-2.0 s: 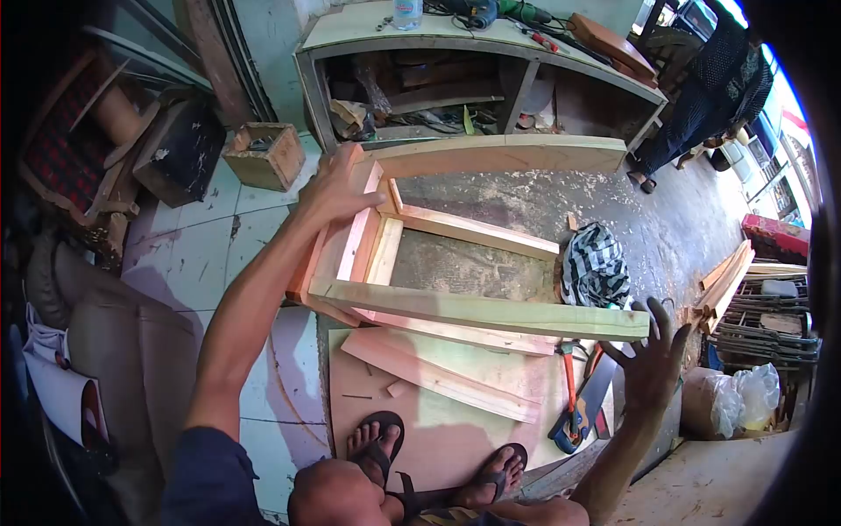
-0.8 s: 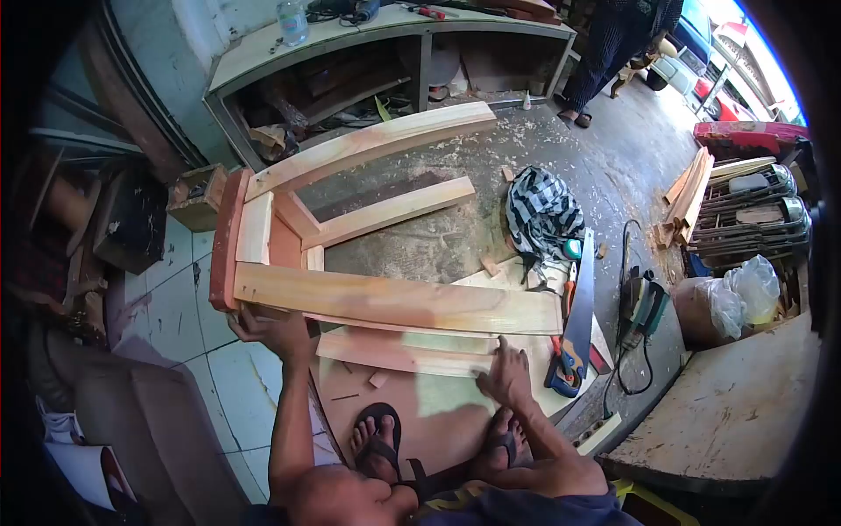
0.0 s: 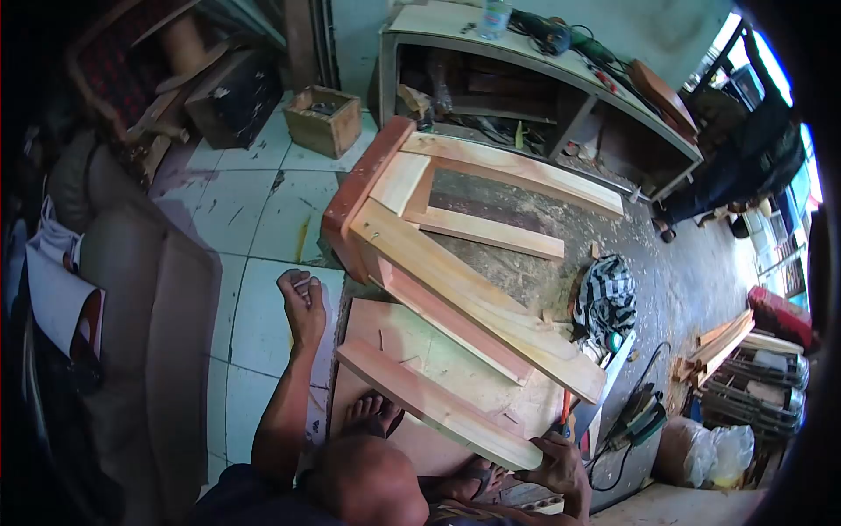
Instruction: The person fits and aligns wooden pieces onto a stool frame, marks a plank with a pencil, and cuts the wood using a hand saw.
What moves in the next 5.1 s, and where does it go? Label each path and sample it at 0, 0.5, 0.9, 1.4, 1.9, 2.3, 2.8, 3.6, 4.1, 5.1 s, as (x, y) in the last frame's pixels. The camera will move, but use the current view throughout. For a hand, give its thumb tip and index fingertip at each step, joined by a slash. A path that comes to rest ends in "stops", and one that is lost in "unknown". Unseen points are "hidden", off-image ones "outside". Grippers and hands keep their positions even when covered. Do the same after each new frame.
curved wooden plank: (436, 408) (576, 268) (653, 327) (593, 325) (614, 319) (615, 315) (617, 316) (614, 320) (616, 322) (622, 323)
left hand: (315, 281)/(299, 271) (314, 292)/(316, 290) (373, 273)/(373, 265) (583, 283)/(572, 258) (620, 276)/(609, 249) (619, 271)/(607, 244) (622, 271)/(611, 246) (619, 269)/(609, 247) (620, 268)/(607, 243) (625, 272)/(610, 244)
right hand: (517, 476)/(528, 445) (567, 441)/(602, 409) (604, 415)/(627, 406) (572, 427)/(617, 403) (564, 430)/(591, 403) (563, 425)/(594, 396) (568, 422)/(592, 394) (566, 426)/(591, 397) (568, 426)/(591, 397) (569, 425)/(598, 394)

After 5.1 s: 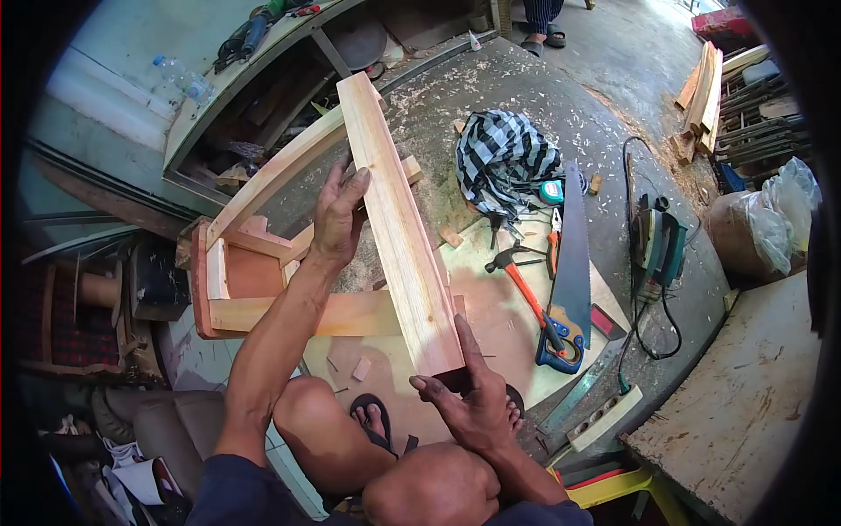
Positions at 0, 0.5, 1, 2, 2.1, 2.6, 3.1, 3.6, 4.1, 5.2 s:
left hand: (366, 169)/(361, 150) (366, 170)/(361, 149) (360, 172)/(362, 159) (350, 212)/(344, 189) (351, 216)/(342, 188) (364, 224)/(355, 188) (282, 245)/(268, 193) (284, 384)/(282, 361) (302, 450)/(299, 444) (267, 472)/(278, 461)
right hand: (420, 382)/(462, 315) (421, 382)/(461, 317) (427, 389)/(471, 322) (509, 397)/(518, 377) (506, 402)/(513, 384) (529, 454)/(535, 453) (497, 464)/(504, 463) (480, 456)/(491, 452) (415, 467)/(425, 461) (415, 452)/(442, 430)

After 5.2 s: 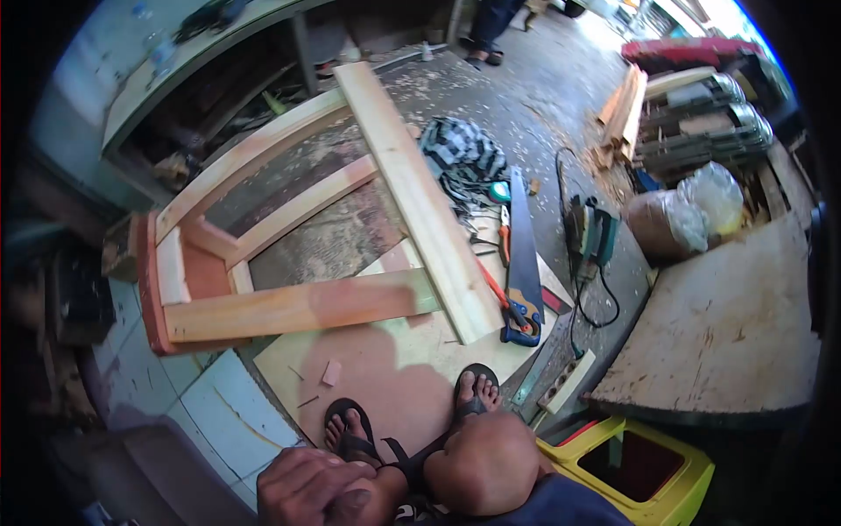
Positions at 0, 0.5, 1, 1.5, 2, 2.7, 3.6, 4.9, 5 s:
left hand: (377, 491)/(366, 476) (368, 371)/(367, 370) (326, 270)/(317, 261) (335, 271)/(320, 278) (336, 271)/(317, 293) (335, 275)/(317, 286) (333, 297)/(298, 308) (328, 290)/(308, 306) (328, 292)/(309, 303)
right hand: (444, 433)/(457, 407) (474, 416)/(477, 413) (470, 449)/(474, 446) (467, 451)/(482, 432) (450, 465)/(462, 444) (488, 474)/(494, 469) (509, 457)/(496, 458) (530, 355)/(560, 342) (538, 366)/(554, 352)

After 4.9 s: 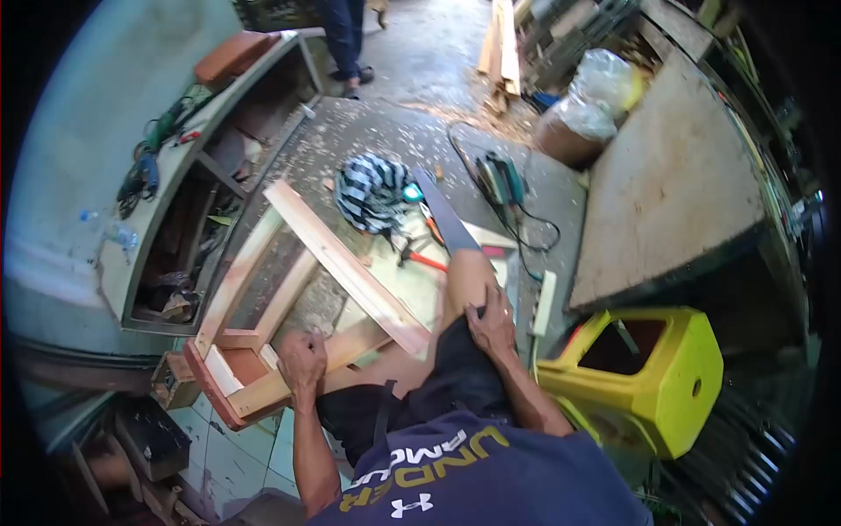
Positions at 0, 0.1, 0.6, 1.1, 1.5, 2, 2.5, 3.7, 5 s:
pencil: hidden hidden hidden hidden (417, 238) (478, 240) (422, 302) (355, 218) (312, 203)
left hand: (316, 330)/(313, 345) (317, 331)/(313, 344) (312, 330)/(311, 344) (314, 332)/(315, 349) (313, 335)/(313, 348) (352, 331)/(332, 317) (397, 337)/(355, 298) (388, 306)/(347, 265) (392, 304)/(346, 269)
right hand: (469, 305)/(491, 284) (477, 310)/(489, 294) (487, 381)/(490, 381) (457, 290)/(454, 288) (429, 246)/(428, 246) (456, 235)/(455, 240) (415, 306)/(410, 297) (353, 219)/(350, 217) (303, 208)/(306, 199)

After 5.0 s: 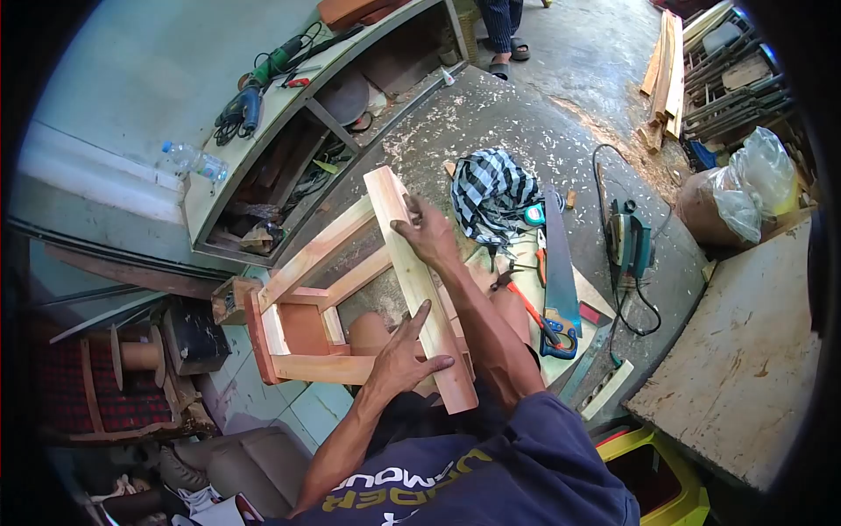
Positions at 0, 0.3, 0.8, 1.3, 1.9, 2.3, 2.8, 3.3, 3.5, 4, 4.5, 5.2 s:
pencil: (413, 210) (404, 176) (400, 178) (411, 208) (425, 247) (428, 244) (426, 241) (425, 237) (424, 231) (416, 203) (409, 177) (404, 171)
left hand: (453, 364)/(424, 303) (453, 362)/(425, 301) (452, 362)/(424, 303) (401, 288)/(389, 260) (395, 197)/(371, 178) stops
right hand: (400, 216)/(409, 202) (404, 173)/(406, 170) (401, 174)/(403, 175) (397, 250)/(415, 231) (403, 249)/(414, 234) (409, 239)/(422, 229) (411, 238)/(419, 226) (408, 235)/(419, 223) (414, 227)/(422, 216) (414, 185)/(414, 187) (416, 174)/(408, 172) (415, 175)/(415, 177)

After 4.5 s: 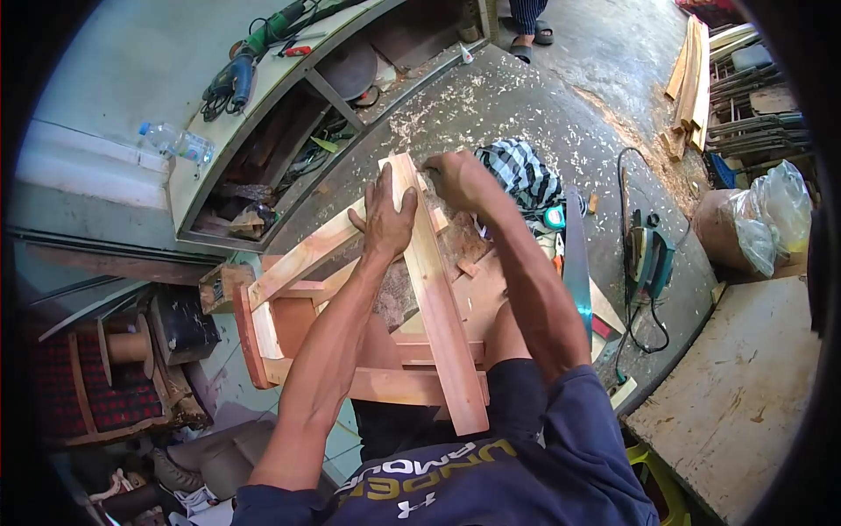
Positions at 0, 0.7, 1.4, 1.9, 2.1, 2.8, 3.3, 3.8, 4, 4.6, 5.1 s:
curved wooden plank: (434, 292) (434, 294) (433, 299) (444, 314) stops
pencil: (427, 172) (421, 165) (511, 336) (496, 409) (498, 411) (497, 412) (497, 409) hidden hidden hidden (522, 405)
left hand: (414, 190)/(382, 165) (415, 192)/(383, 166) (412, 191)/(384, 166) (413, 187)/(383, 162) (414, 187)/(384, 163) (413, 187)/(383, 162) (413, 188)/(384, 162) (430, 316)/(399, 292) (440, 331)/(416, 302) (442, 329)/(426, 306) (446, 329)/(428, 307)
right hand: (437, 170)/(426, 166) (436, 172)/(434, 172) (502, 352)/(505, 331) (472, 425)/(490, 395) (473, 425)/(491, 395) (472, 425)/(490, 394) (474, 423)/(489, 394) (472, 427)/(488, 398) (472, 426)/(486, 398) (472, 426)/(488, 397) (519, 416)/(520, 398)

